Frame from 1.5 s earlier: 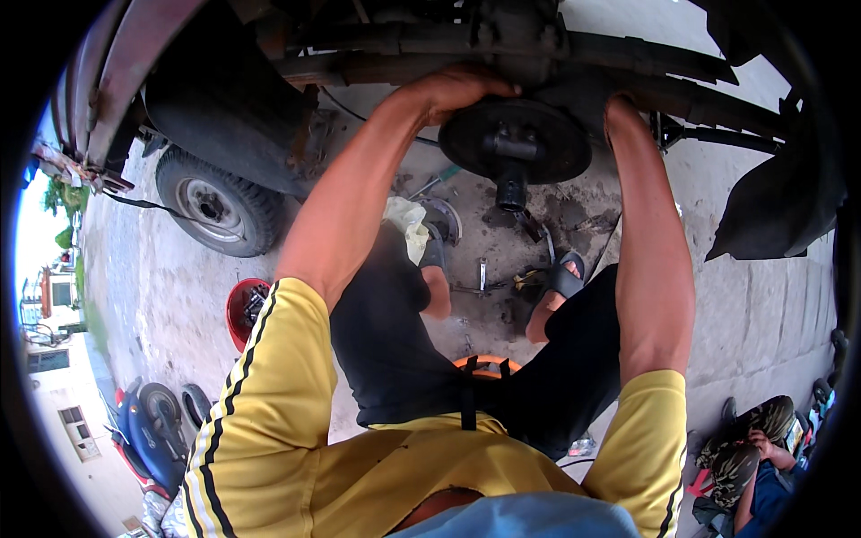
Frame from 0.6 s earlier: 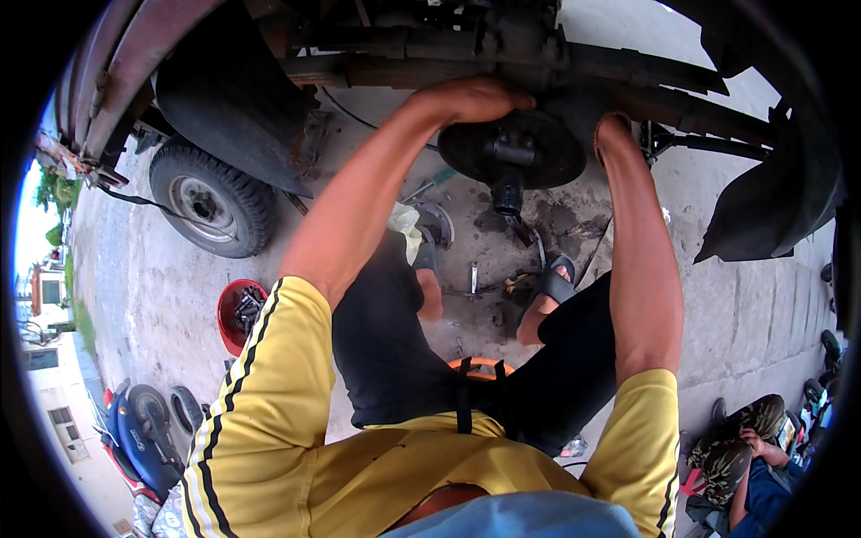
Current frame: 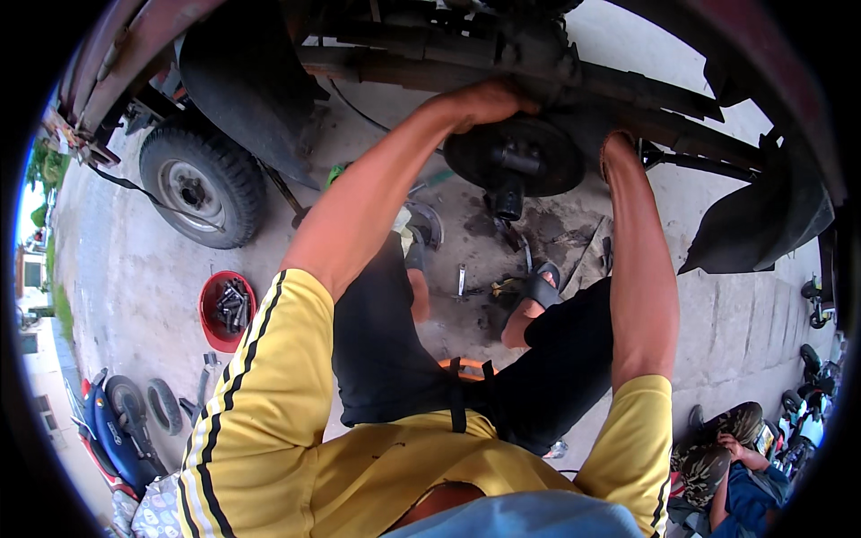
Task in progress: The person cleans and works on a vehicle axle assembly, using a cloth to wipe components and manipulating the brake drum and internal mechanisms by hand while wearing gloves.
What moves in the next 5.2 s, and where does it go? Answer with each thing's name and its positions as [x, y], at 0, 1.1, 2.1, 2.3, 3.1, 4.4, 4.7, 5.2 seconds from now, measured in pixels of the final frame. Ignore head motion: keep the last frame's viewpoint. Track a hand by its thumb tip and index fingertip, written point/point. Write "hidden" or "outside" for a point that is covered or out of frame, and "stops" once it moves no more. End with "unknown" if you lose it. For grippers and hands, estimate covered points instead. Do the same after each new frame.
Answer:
left hand: [540, 110]/[533, 111] [533, 114]/[525, 113] [517, 113]/[508, 107] [515, 114]/[506, 108] [509, 113]/[498, 100] [512, 114]/[510, 112] [509, 113]/[506, 109] [519, 113]/[516, 112]
right hand: [547, 115]/[546, 110] [546, 118]/[539, 114] [531, 117]/[529, 113] [528, 117]/[522, 115] [514, 112]/[520, 97] [533, 111]/[527, 113] [533, 115]/[530, 113] [537, 120]/[528, 121]

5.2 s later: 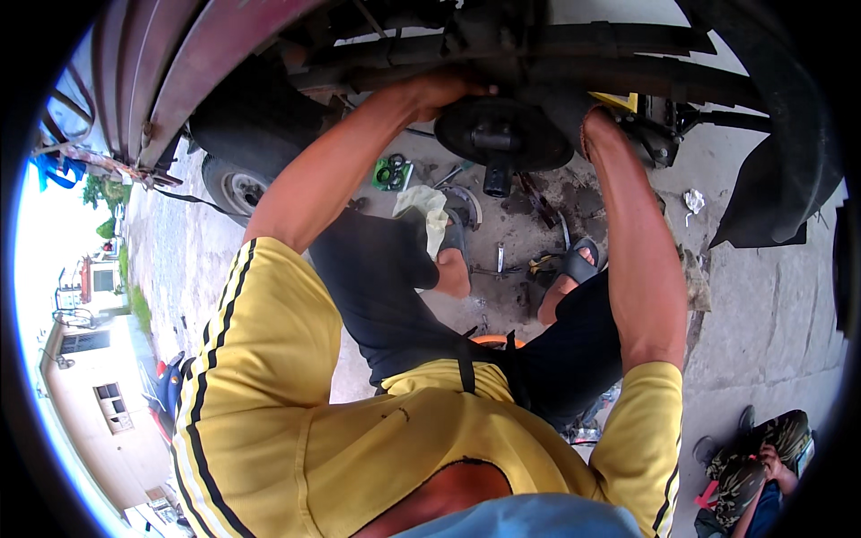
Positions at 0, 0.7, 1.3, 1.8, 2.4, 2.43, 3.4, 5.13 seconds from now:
right hand: [519, 95]/[516, 97] [517, 98]/[521, 96] [518, 100]/[516, 100] [516, 102]/[517, 99] [491, 91]/[506, 82] [491, 92]/[506, 82] [508, 90]/[515, 91] [542, 95]/[560, 90]

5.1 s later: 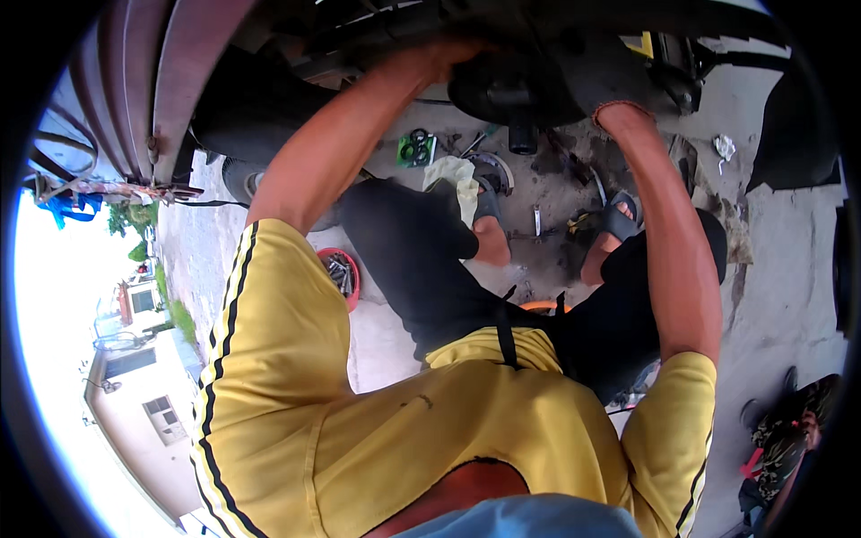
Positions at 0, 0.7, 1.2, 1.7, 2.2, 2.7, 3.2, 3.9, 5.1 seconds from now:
left hand: [509, 49]/[511, 43] [492, 34]/[497, 43] [495, 36]/[499, 40] [467, 21]/[470, 23] [479, 22]/[480, 7] [482, 23]/[483, 15] [493, 18]/[488, 22] [507, 20]/[508, 27] [499, 21]/[502, 25]
right hand: [553, 43]/[571, 37] [504, 88]/[525, 84] [499, 78]/[510, 75] [499, 71]/[511, 64] [492, 63]/[511, 49] [496, 62]/[509, 52] [500, 63]/[514, 61] [512, 65]/[525, 68] [514, 66]/[518, 80]

